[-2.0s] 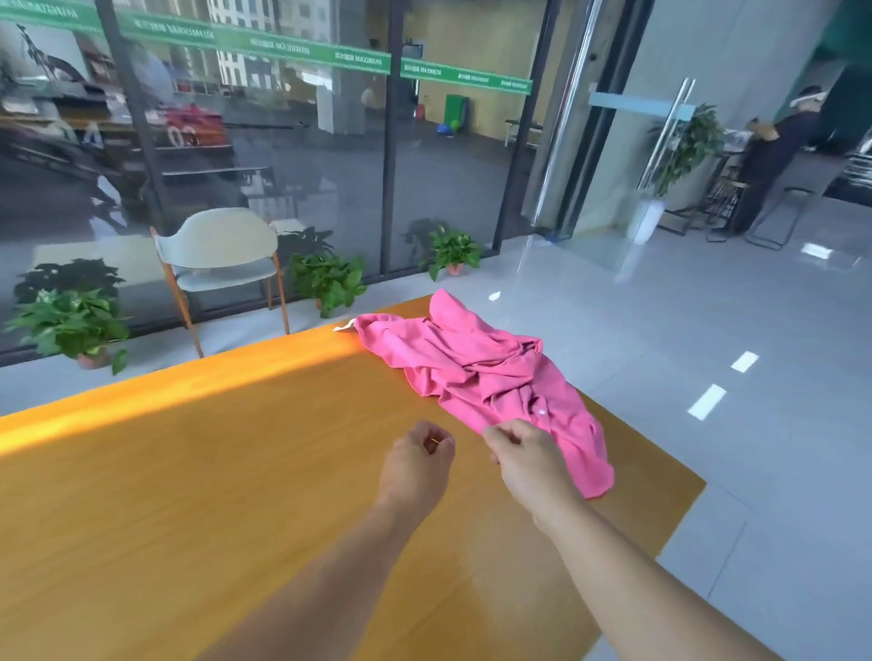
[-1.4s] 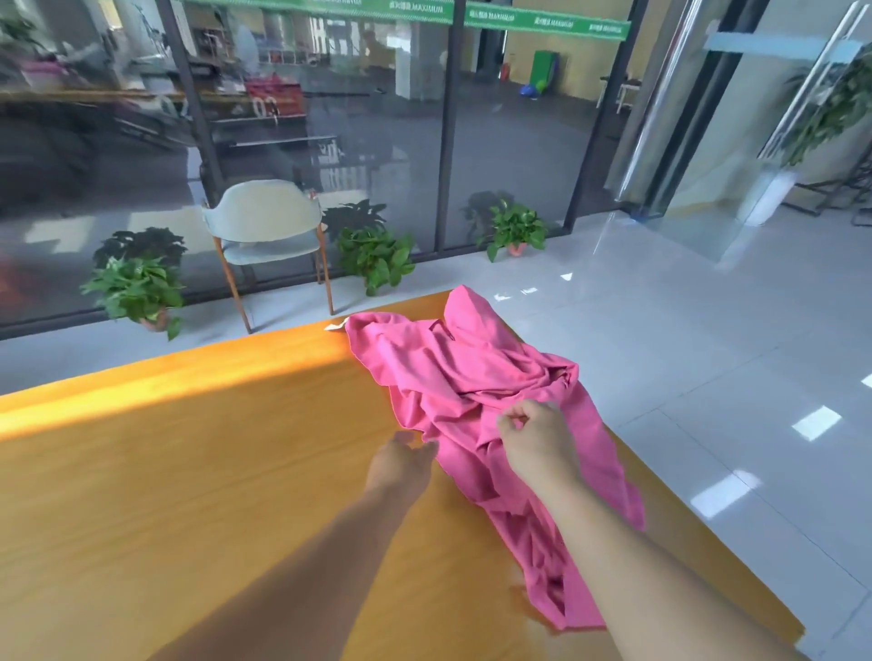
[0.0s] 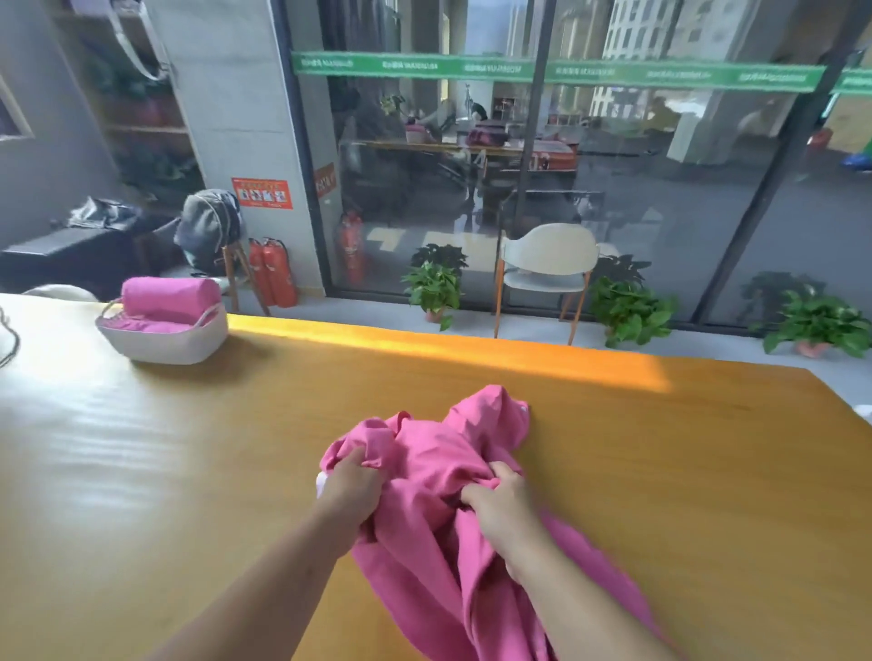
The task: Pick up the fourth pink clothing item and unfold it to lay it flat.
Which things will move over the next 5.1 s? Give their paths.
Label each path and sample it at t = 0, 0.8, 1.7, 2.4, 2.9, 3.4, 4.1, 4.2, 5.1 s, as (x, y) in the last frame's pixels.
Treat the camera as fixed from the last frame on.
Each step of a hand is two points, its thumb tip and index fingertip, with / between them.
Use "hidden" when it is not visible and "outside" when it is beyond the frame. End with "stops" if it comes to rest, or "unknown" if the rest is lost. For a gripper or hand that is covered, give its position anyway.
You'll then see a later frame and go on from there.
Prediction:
pink garment: (439, 504) (327, 486) (341, 462) (358, 440) (356, 419) (356, 412) (364, 420) (364, 422) (367, 428)
left hand: (388, 468)/(397, 449) (245, 431)/(254, 426) (269, 391)/(277, 378) (306, 429)/(305, 369) (262, 337)/(253, 347) (242, 347)/(237, 314) (292, 363)/(286, 349) (294, 370)/(282, 353) (299, 371)/(294, 354)
right hand: (464, 495)/(466, 485) (377, 430)/(378, 421) (452, 398)/(467, 386) (405, 326)/(412, 324) (295, 385)/(300, 388) (280, 384)/(299, 368) (290, 389)/(302, 389) (291, 392)/(305, 391) (288, 392)/(309, 369)

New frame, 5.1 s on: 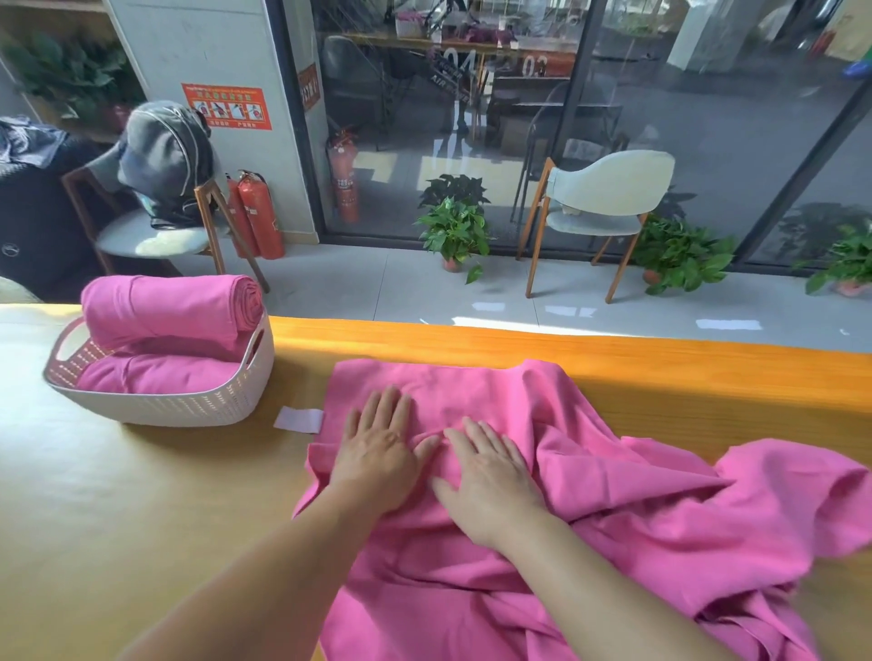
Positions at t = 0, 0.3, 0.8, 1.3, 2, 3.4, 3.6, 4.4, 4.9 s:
pink garment: (572, 525) (521, 551) (561, 568) (646, 561) (636, 533) (680, 518) (683, 512) (713, 508) (666, 497)
left hand: (439, 431)/(405, 389) (445, 409)/(404, 372) (594, 520)/(561, 467) (692, 406)/(694, 390) (642, 393)/(630, 332) (739, 411)/(760, 370) (722, 371)/(736, 378) (762, 322)/(780, 331) (759, 341)/(731, 320)
right hand: (431, 471)/(445, 420) (524, 440)/(522, 447) (736, 477)/(726, 454) (772, 531)/(790, 518) (792, 434)/(798, 447) (798, 452)/(800, 440) (821, 444)/(818, 438) (865, 504)/(863, 493) outside

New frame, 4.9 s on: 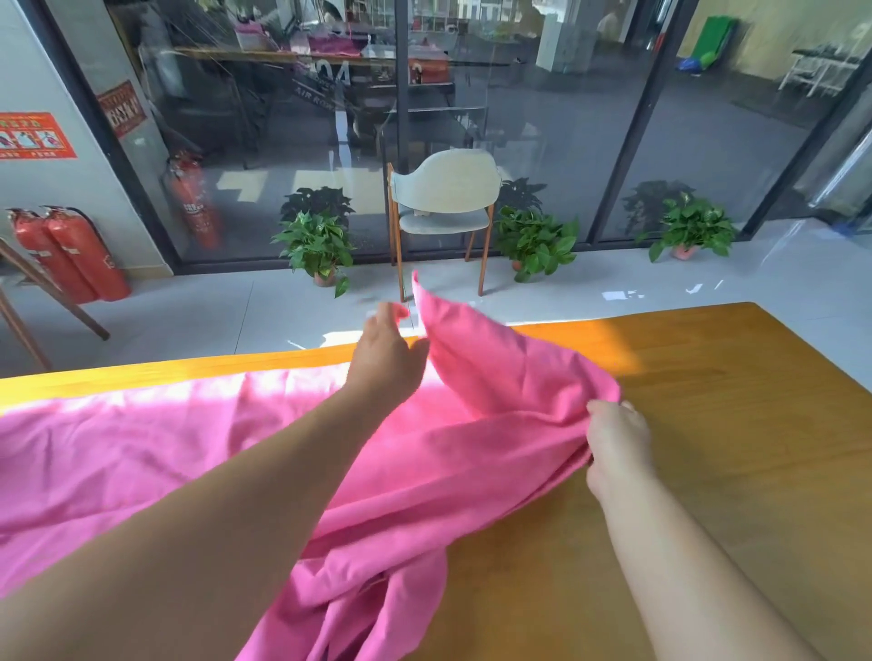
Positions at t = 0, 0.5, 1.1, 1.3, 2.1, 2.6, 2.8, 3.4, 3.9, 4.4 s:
pink garment: (347, 511) (322, 516) (325, 518) (311, 533) outside outside outside outside outside outside
left hand: (423, 335)/(407, 317) (348, 414)/(321, 391) (343, 431)/(297, 392) (335, 437)/(311, 402) outside outside outside outside outside outside
right hand: (584, 406)/(581, 403) (450, 402)/(444, 373) (470, 412)/(518, 388) (418, 422)/(442, 388) outside outside outside outside outside outside

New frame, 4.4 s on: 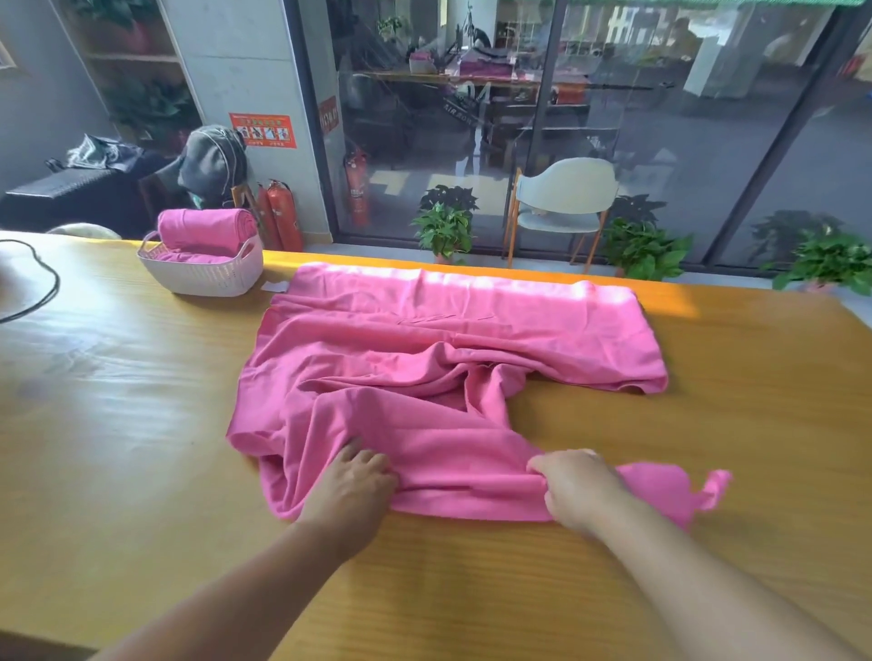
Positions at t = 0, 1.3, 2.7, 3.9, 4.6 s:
pink garment: (436, 382) (463, 427) (457, 448) (447, 390) (439, 364)
left hand: (372, 529)/(376, 515) (440, 418)/(427, 390) (419, 493)/(425, 506) (396, 339)/(397, 350) (400, 401)/(408, 377)
right hand: (557, 496)/(534, 491) (690, 471)/(693, 468) (465, 610)/(471, 580) (437, 409)/(467, 378) (450, 345)/(444, 353)

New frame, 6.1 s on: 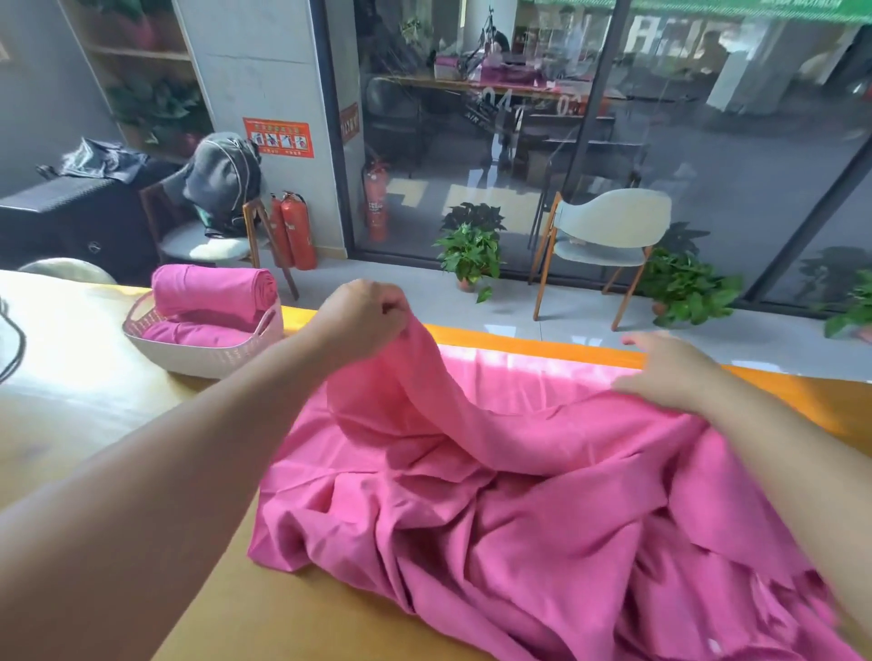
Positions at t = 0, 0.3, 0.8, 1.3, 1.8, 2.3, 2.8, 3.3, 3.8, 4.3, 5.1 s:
pink garment: (518, 491) (512, 482) (434, 444) (386, 436) (394, 438) (392, 431) (389, 433) (395, 452) (405, 459) (404, 458) (401, 476)
left hand: (391, 312)/(408, 328) (435, 305)/(436, 301) (349, 429)/(352, 429) (291, 407)/(280, 402) (312, 366)/(310, 371) (302, 369)/(306, 378) (306, 375)/(305, 380) (311, 397)/(303, 404) (323, 420)/(327, 424) (279, 472)/(272, 470) (278, 455)/(295, 462)
right hand: (614, 385)/(623, 341) (430, 339)/(433, 346) (353, 325)/(359, 342) (334, 355)/(341, 357) (335, 341)/(346, 345) (335, 331)/(345, 338) (328, 334)/(328, 330) (326, 373)/(320, 347) (318, 364)/(319, 346) (319, 366)/(321, 347) (317, 449)/(307, 446)

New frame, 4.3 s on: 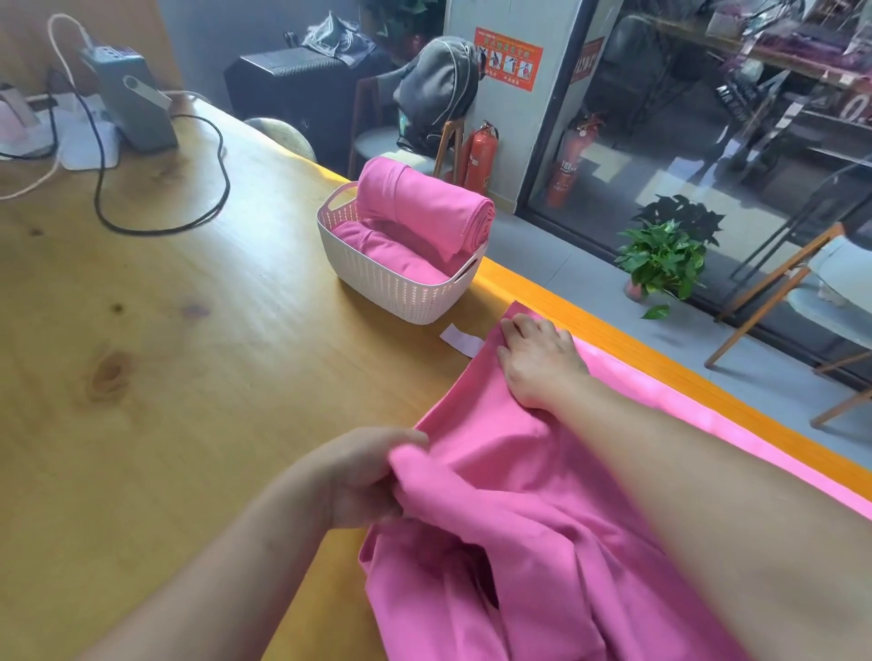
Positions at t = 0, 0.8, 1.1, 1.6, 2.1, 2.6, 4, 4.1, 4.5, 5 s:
pink garment: (586, 532) (601, 582) (623, 618) (637, 656) outside outside outside outside outside outside
left hand: (428, 469)/(424, 465) (451, 468)/(466, 484) (420, 509)/(415, 497) outside/(487, 618) outside (348, 635)/outside outside outside outside outside
right hand: (501, 343)/(507, 319) (477, 458)/(462, 443) (475, 468)/(461, 444) (477, 485)/(455, 452) (482, 479)/(461, 432) (479, 476)/(470, 443) (456, 542)/(448, 529) (445, 527)/(437, 514) (383, 525)/(372, 485) (380, 530)/(374, 480)

